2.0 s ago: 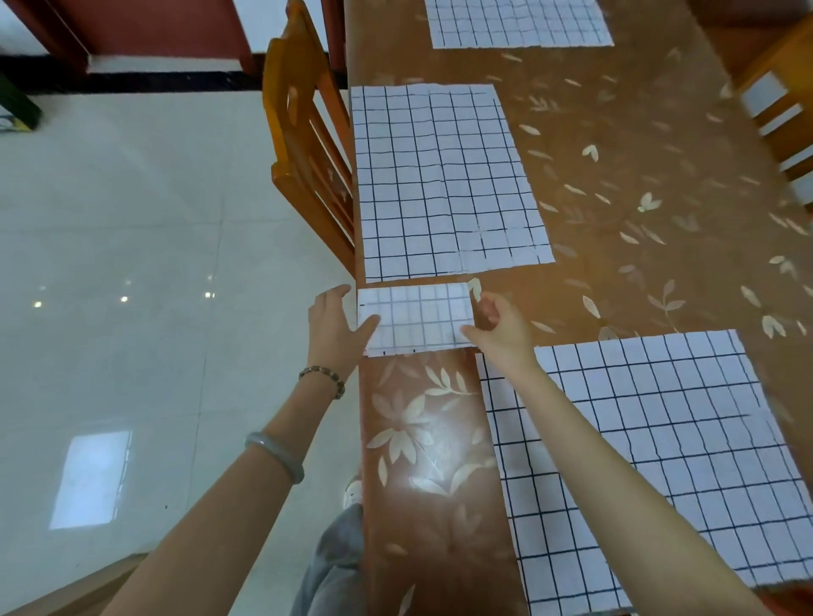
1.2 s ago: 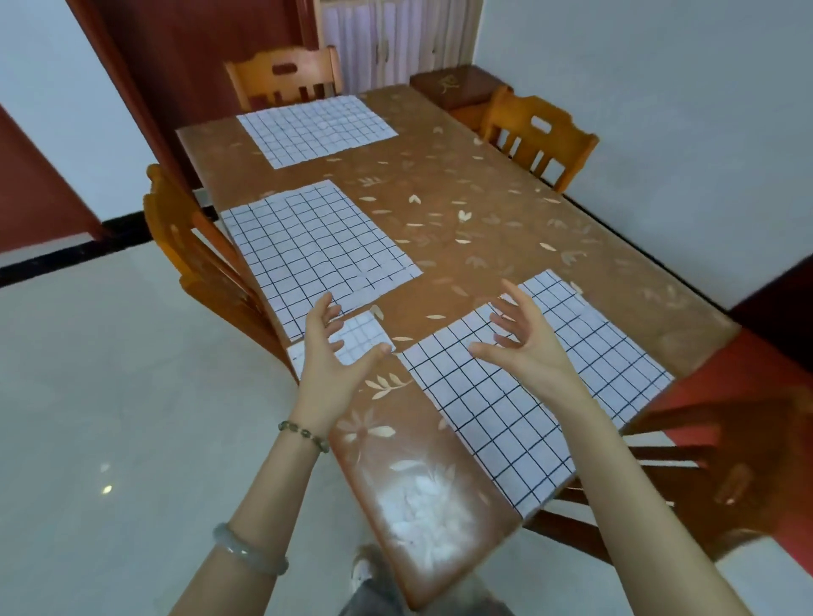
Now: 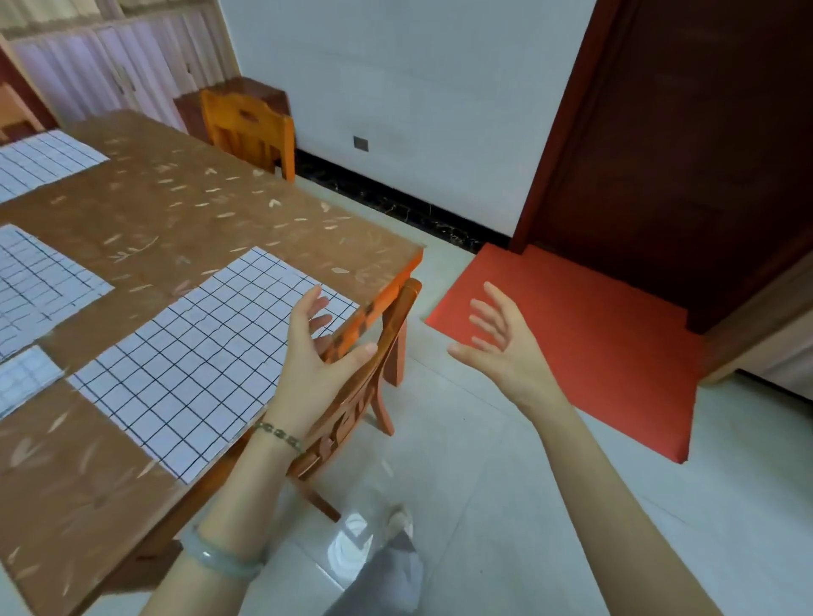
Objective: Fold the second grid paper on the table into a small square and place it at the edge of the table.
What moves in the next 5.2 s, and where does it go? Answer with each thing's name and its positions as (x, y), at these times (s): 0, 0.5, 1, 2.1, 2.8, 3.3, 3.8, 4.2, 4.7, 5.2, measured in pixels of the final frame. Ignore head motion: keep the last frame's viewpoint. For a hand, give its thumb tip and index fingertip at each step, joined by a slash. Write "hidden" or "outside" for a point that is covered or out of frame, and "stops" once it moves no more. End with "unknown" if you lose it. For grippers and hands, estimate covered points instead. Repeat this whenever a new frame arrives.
white grid paper: (216, 353) (216, 353) (216, 353) (216, 353) (216, 353) (216, 353) (226, 320) (242, 267) (266, 291) (275, 308)
left hand: (374, 343)/(321, 282) (380, 248)/(330, 211) (318, 247)/(256, 228) (170, 324)/(101, 328) (148, 398)/(113, 430) (139, 403)/(132, 414) (138, 317)/(133, 326) (215, 257)/(213, 258) (263, 240)/(255, 251) (241, 304)/(217, 323)
right hand: (445, 348)/(482, 284) (436, 250)/(454, 200) (369, 222)/(366, 180) (230, 273)/(212, 234) (238, 331)/(204, 303) (246, 338)/(209, 309) (236, 328)/(211, 304) (219, 234)/(221, 245) (266, 251)/(271, 257) (292, 271)/(291, 270)

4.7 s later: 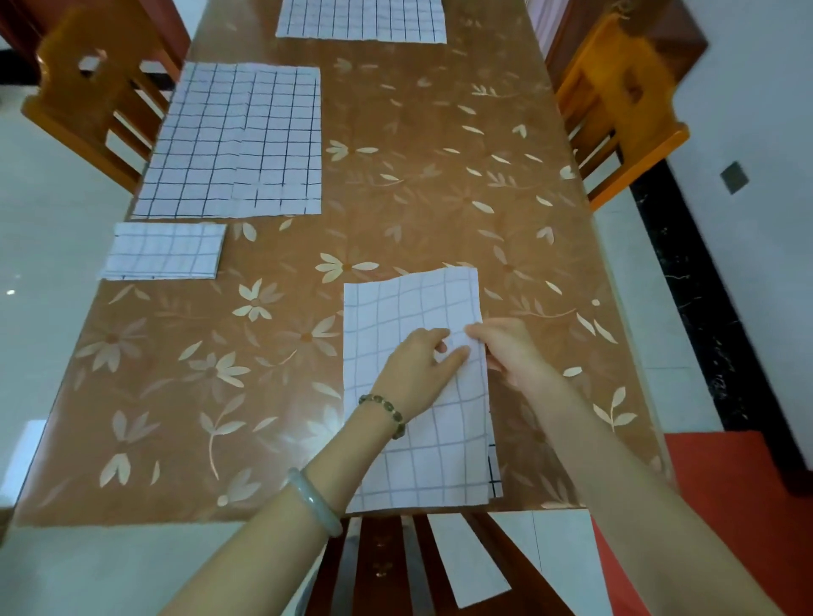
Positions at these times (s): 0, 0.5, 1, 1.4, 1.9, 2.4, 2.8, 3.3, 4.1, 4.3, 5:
white grid paper: (417, 387) (417, 389) (414, 387) (416, 391) (415, 387) (417, 386) (418, 384) (416, 387) (417, 392) (413, 385) (416, 356)
left hand: (465, 346)/(450, 332) (378, 376)/(354, 347) (369, 322)/(355, 290) (384, 327)/(366, 295) (390, 394)/(385, 358) (372, 413)/(351, 373) (391, 466)/(374, 420) (382, 470)/(370, 416) (357, 294)/(351, 293) (367, 280)/(368, 277) (343, 302)/(342, 299)
right hand: (467, 333)/(466, 340) (478, 356)/(478, 352) (434, 303)/(429, 284) (421, 311)/(429, 291) (399, 375)/(403, 346) (464, 389)/(481, 356) (407, 457)/(414, 413) (468, 421)/(471, 401) (460, 299)/(464, 277) (458, 293)/(453, 263) (479, 287)/(471, 283)

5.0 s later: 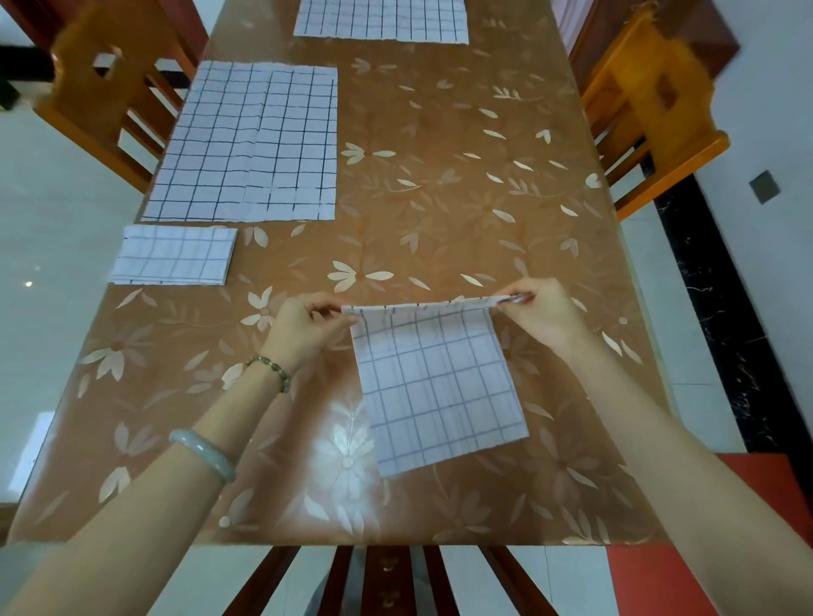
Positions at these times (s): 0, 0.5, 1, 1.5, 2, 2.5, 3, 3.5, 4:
white grid paper: (432, 375) (442, 394) (442, 390) (440, 385) (438, 386) (437, 385) (437, 386) (435, 386) (410, 420)
left hand: (357, 317)/(356, 315) (373, 447)/(385, 446) (370, 435)/(380, 433) (361, 420)/(365, 407) (407, 372)/(400, 342) (402, 368)/(387, 333) (397, 372)/(390, 339) (402, 373)/(379, 329) (371, 408)/(352, 363)
right hand: (500, 303)/(492, 298) (536, 405)/(509, 400) (527, 411)/(509, 400) (535, 407)/(511, 403) (430, 359)/(424, 330) (487, 351)/(499, 320) (412, 374)/(414, 347) (475, 354)/(482, 326) (451, 394)/(461, 359)

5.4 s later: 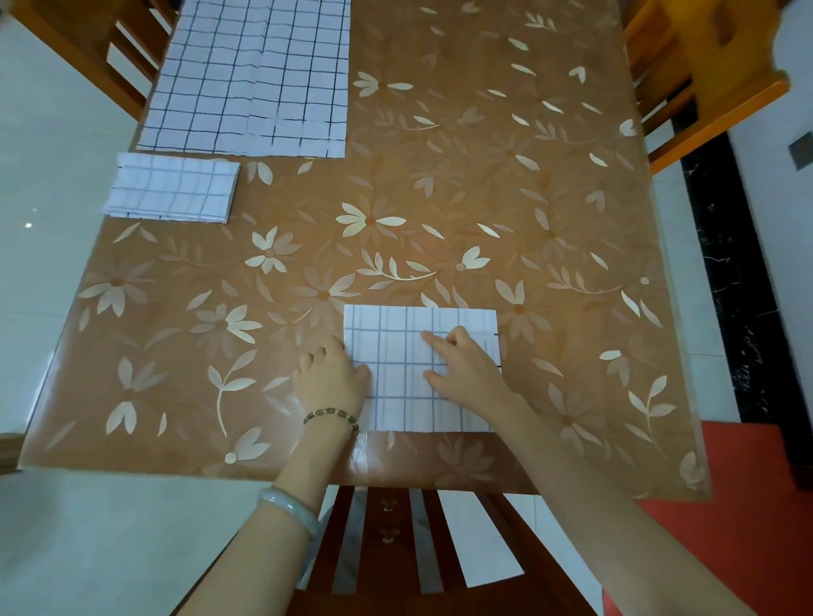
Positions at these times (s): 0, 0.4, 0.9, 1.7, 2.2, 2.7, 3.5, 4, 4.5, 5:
white grid paper: (422, 368) (423, 368) (431, 367) (464, 363) stops
left hand: (356, 366)/(340, 356) (363, 360)/(349, 366) (379, 355)/(377, 323) (491, 351)/(474, 331) (460, 388)/(434, 310) (451, 391)/(426, 320) (438, 362)/(426, 316) (411, 452)/(428, 398) (475, 396)/(476, 339) (471, 404)/(464, 364)
right hand: (425, 367)/(425, 325) (421, 382)/(422, 305) (417, 390)/(421, 304) (488, 322)/(482, 340) (494, 341)/(500, 337) (496, 340)/(502, 333) (490, 345)/(499, 314) stops

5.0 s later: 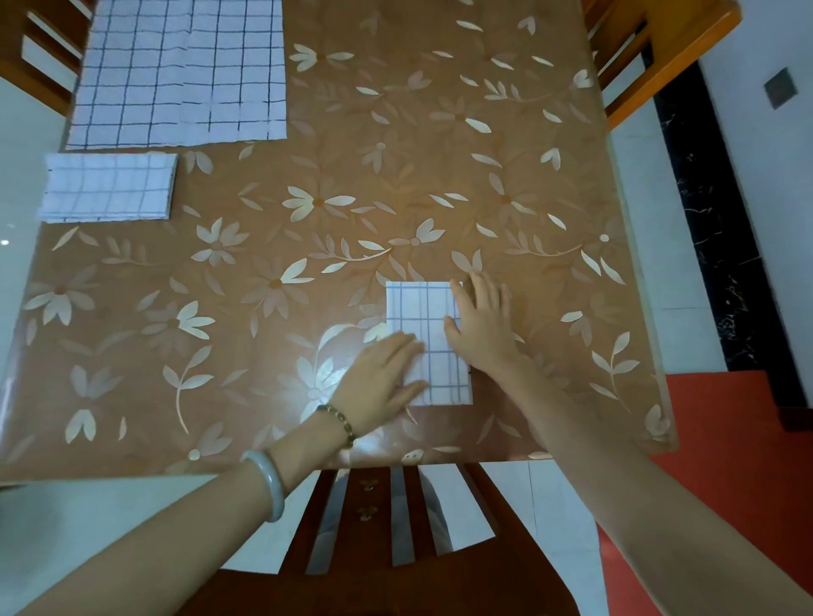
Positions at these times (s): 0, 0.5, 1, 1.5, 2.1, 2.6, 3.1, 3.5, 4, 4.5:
white grid paper: (428, 342) (430, 340) (382, 340) (284, 306) (96, 347) (51, 325) (86, 250) (161, 259) (187, 302) (225, 315)
left hand: (429, 379)/(422, 339) (421, 325)/(421, 329) (358, 363)/(355, 358) (146, 395)/(161, 376) outside outside outside outside outside (2, 253)/(11, 252)
right hand: (450, 317)/(456, 287) (450, 319)/(449, 277) (397, 298)/(404, 301) (271, 308)/(276, 304) outside outside outside outside outside (102, 262)/(113, 245)

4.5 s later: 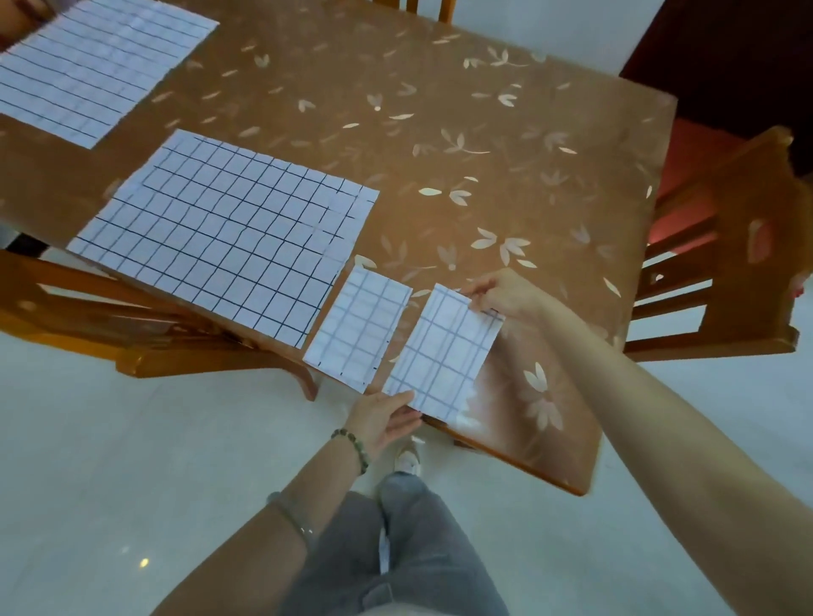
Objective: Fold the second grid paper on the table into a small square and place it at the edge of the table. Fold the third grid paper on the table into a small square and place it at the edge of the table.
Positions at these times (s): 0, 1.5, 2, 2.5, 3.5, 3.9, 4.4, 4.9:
left hand: (416, 397)/(409, 399) (398, 350)/(403, 373) (173, 223)/(124, 163) outside outside outside outside outside
right hand: (475, 306)/(458, 300) (462, 295)/(461, 296) (313, 199)/(311, 96) outside outside outside outside outside

